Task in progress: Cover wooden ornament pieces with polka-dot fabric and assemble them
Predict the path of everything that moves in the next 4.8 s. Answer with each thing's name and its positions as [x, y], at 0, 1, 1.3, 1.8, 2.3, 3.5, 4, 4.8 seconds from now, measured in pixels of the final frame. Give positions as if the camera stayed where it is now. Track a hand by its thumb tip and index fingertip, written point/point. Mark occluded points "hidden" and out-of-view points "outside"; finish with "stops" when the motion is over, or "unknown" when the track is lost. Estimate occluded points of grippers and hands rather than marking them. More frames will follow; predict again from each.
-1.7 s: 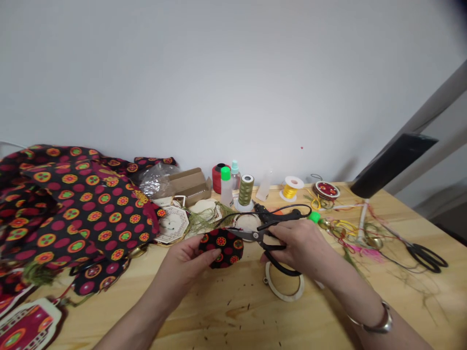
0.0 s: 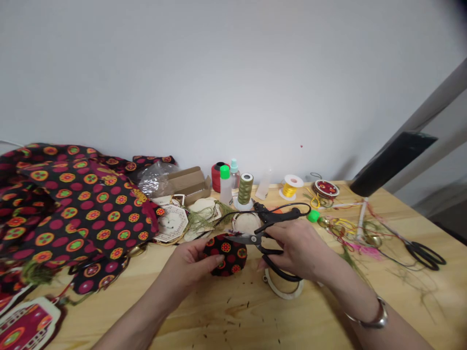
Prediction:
round ornament piece covered in polka-dot fabric: [225, 255] [225, 256] [225, 258] [227, 259] [236, 286] [217, 236] stops
large black-handled scissors: [263, 242] [263, 242] [263, 242] [273, 229] [255, 248] [268, 226] [254, 244] [253, 244]
left hand: [228, 256]/[232, 243] [228, 259]/[232, 245] [228, 260]/[233, 248] [229, 262]/[234, 247] [236, 290]/[248, 283] [219, 245]/[221, 237] stops
right hand: [260, 263]/[277, 249] [263, 258]/[278, 248] [267, 255]/[281, 247] [259, 240]/[275, 242] [243, 279]/[251, 265] [254, 230]/[257, 236] [242, 257]/[258, 253] [242, 255]/[258, 252]

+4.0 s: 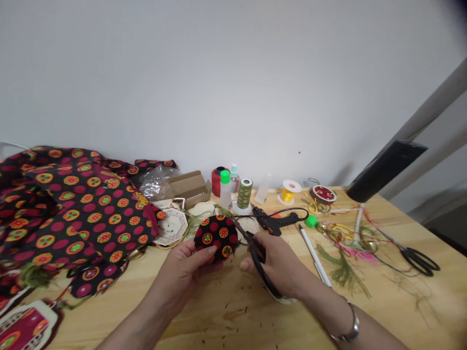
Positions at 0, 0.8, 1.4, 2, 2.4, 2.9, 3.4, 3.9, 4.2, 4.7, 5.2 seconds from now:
round ornament piece covered in polka-dot fabric: [216, 238] [216, 239] [217, 239] [217, 239] [233, 265] [235, 263] [228, 248] [214, 234] [213, 233] [216, 236] [217, 237]
large black-handled scissors: [253, 248] [252, 248] [252, 247] [256, 246] [264, 234] [263, 235] [266, 231] [253, 244] [250, 248] stops
left hand: [219, 246]/[221, 239] [219, 246]/[221, 238] [219, 246]/[222, 237] [219, 245]/[221, 237] [234, 273]/[239, 261] [234, 269]/[238, 254] [227, 256]/[231, 245] [214, 242]/[217, 235] [214, 243]/[214, 233] [219, 247]/[219, 237] [220, 248]/[220, 237]
right hand: [242, 261]/[257, 258] [242, 259]/[257, 256] [244, 256]/[262, 258] [244, 254]/[265, 260] [245, 251]/[252, 246] [242, 253]/[253, 247] [246, 240]/[253, 240] [241, 259]/[255, 252] [237, 264]/[252, 254] stops

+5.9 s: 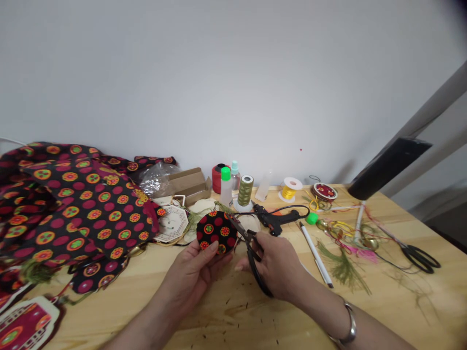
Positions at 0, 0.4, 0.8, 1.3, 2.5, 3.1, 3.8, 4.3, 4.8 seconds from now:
right hand: [242, 255]/[258, 257] [238, 255]/[259, 259] [239, 252]/[257, 258] [241, 249]/[260, 258] [244, 254]/[258, 246] [242, 254]/[259, 249] [242, 254]/[262, 255] [245, 253]/[267, 258] [247, 249]/[268, 255]

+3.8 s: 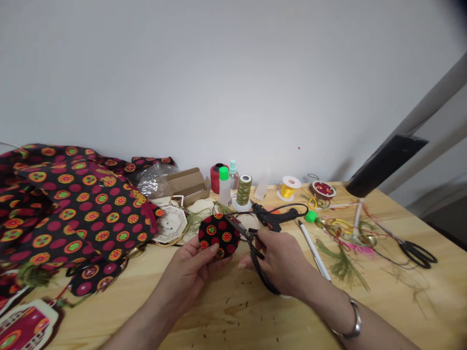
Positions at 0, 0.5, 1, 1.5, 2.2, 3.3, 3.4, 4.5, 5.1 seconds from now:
round ornament piece covered in polka-dot fabric: [219, 236] [218, 236] [217, 236] [235, 264] [222, 245] [215, 235] stops
large black-handled scissors: [253, 244] [253, 244] [255, 241] [263, 233] [269, 229] [252, 246] stops
left hand: [221, 245]/[220, 231] [219, 244]/[220, 229] [218, 242]/[220, 231] [234, 271]/[241, 252] [223, 251]/[226, 240] [219, 241]/[219, 232] stops
right hand: [241, 253]/[260, 254] [244, 252]/[265, 257] [246, 248]/[266, 254] [240, 255]/[254, 244] [251, 233]/[257, 239] [236, 265]/[254, 253] [236, 264]/[254, 252] [238, 264]/[262, 258] [239, 260]/[266, 258]

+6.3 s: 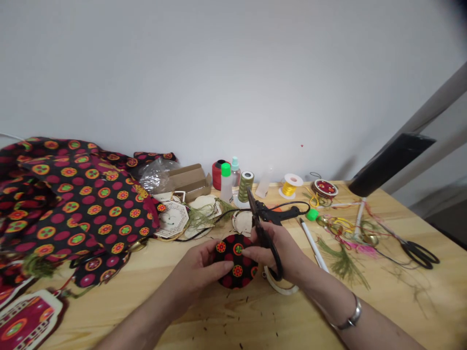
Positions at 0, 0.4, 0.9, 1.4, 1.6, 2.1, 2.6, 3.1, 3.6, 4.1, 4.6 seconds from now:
round ornament piece covered in polka-dot fabric: [236, 261] [234, 252] [219, 235] [215, 228] stops
large black-handled scissors: [263, 231] [265, 227] [263, 241] [251, 242] stops
left hand: [236, 262]/[242, 247] [236, 261]/[240, 247] [223, 241]/[224, 230] [219, 236]/[219, 228] [220, 236]/[220, 226] stops
right hand: [243, 252]/[253, 244] [242, 247]/[254, 239] [245, 249]/[255, 241] [236, 264]/[252, 245] [237, 263]/[252, 244] [237, 259]/[253, 243] [235, 260]/[253, 247] [235, 263]/[256, 253] [235, 262]/[259, 256] stops

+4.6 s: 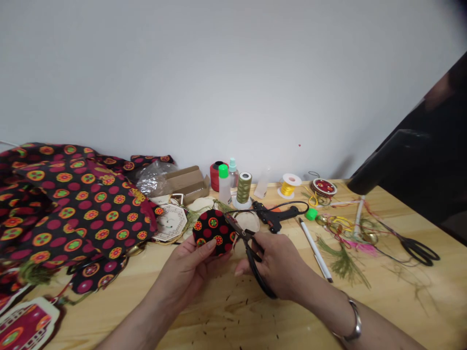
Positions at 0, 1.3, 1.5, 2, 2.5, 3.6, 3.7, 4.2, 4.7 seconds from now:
round ornament piece covered in polka-dot fabric: [214, 232] [214, 233] [216, 235] [216, 235] [217, 235] [224, 249] [227, 256] [231, 271] [234, 288]
large black-handled scissors: [250, 244] [257, 239] [255, 240] [253, 243] [252, 242] [261, 235] [260, 235] [261, 233] [273, 243]
left hand: [219, 241]/[218, 229] [218, 241]/[219, 231] [218, 240]/[220, 231] [218, 241]/[220, 230] [220, 242]/[221, 230] [227, 254]/[231, 235] [229, 262]/[235, 239] [231, 280]/[242, 252] [230, 295]/[237, 277]
right hand: [234, 262]/[258, 259] [242, 244]/[263, 252] [240, 250]/[263, 251] [238, 255]/[260, 251] [241, 253]/[264, 254] [241, 244]/[257, 244] [238, 247]/[251, 243] [231, 265]/[250, 248] [239, 271]/[259, 255]

